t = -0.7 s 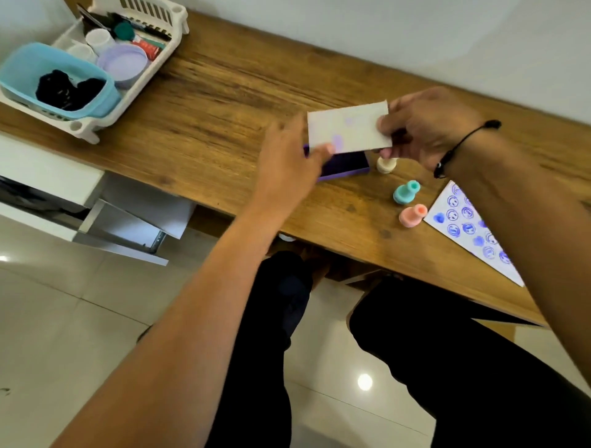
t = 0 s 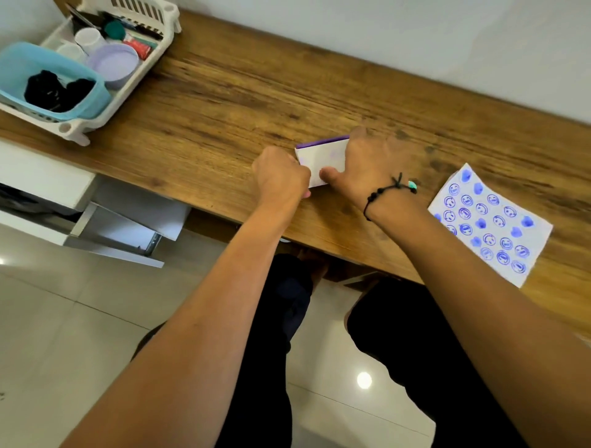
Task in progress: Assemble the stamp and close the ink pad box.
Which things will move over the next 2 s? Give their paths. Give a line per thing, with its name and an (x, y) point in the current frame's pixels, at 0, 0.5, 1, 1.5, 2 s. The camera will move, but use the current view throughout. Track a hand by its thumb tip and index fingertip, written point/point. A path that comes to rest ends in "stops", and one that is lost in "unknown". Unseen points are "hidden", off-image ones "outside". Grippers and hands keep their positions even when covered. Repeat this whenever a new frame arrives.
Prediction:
left hand: (306, 168)/(302, 170) (306, 162)/(300, 157) (308, 160)/(300, 155) (308, 157)/(296, 146) (310, 157)/(299, 147)
right hand: (326, 169)/(355, 152) (350, 169)/(352, 173) (343, 154)/(352, 142) (333, 170)/(342, 134) (342, 180)/(327, 132)

